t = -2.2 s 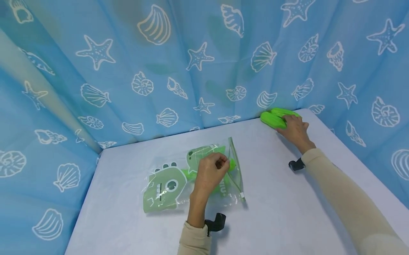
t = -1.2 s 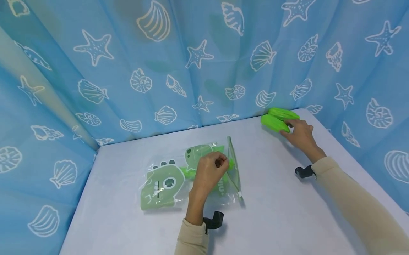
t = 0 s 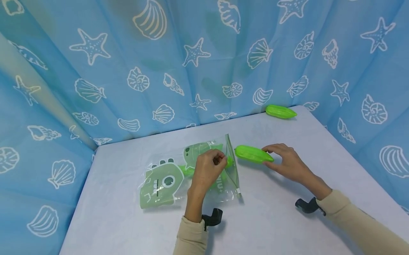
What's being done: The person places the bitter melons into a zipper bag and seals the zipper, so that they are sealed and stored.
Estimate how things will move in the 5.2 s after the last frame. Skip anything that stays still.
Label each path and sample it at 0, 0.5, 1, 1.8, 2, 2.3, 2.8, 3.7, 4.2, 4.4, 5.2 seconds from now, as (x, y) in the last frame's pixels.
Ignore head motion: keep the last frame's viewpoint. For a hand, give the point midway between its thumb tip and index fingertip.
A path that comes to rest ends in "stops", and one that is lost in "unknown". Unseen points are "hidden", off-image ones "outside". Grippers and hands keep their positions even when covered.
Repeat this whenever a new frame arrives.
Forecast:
green bitter melon: (253, 154) (246, 155) (236, 155) (223, 153) (221, 152) stops
right hand: (263, 156) (255, 156) (245, 157) (231, 154) (230, 154) (232, 152) (256, 136) (279, 118) (284, 113) (285, 115) (290, 116)

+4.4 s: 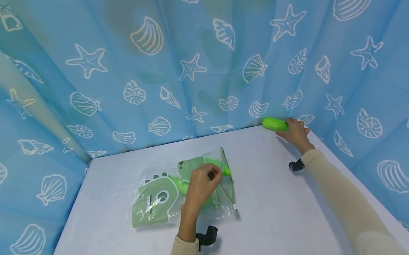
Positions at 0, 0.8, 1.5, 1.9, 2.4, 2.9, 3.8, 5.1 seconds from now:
green bitter melon: (277, 125) (278, 126) (276, 127) (268, 139) (255, 157) (247, 172) (237, 183) (217, 188)
right hand: (281, 126) (286, 127) (283, 130) (277, 141) (266, 158) (257, 173) (247, 183) (223, 185)

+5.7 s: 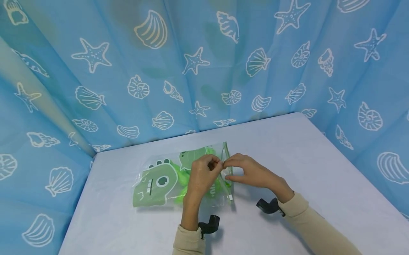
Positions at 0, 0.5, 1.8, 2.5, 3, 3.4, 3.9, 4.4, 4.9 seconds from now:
clear zipper bag with green dinosaur print: (183, 176) (194, 178) (219, 184) (222, 170) (215, 157) (216, 157) (214, 161) stops
left hand: (224, 161) (219, 156) (197, 151) (202, 181) (170, 158) (163, 152) (164, 150) stops
right hand: (226, 171) (242, 137) (252, 158) (263, 129) (275, 123) (286, 120) (179, 148) (173, 148) (191, 143)

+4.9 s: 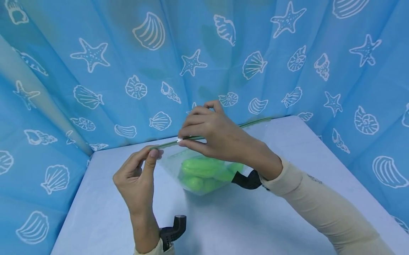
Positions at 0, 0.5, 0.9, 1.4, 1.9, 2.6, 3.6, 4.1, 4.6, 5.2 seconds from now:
left hand: (160, 147) (158, 147) (157, 147) (156, 147) (155, 147) (155, 147) (153, 148) stops
right hand: (184, 143) (196, 141) (204, 140) (215, 137) (222, 136) (231, 135) (242, 134) (247, 134) (253, 133) (259, 132)

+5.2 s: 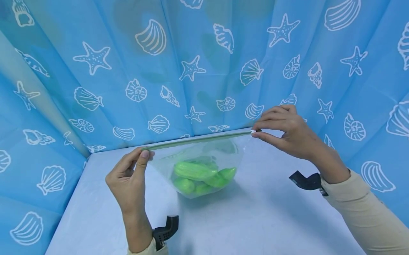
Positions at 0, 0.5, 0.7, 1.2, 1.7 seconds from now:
clear zipper bag with green dinosaur print: (199, 163) (199, 163) (202, 162) (200, 129) (202, 123)
left hand: (152, 149) (152, 148) (159, 142) (158, 94) (165, 103)
right hand: (255, 135) (255, 134) (256, 130) (239, 86) (239, 96)

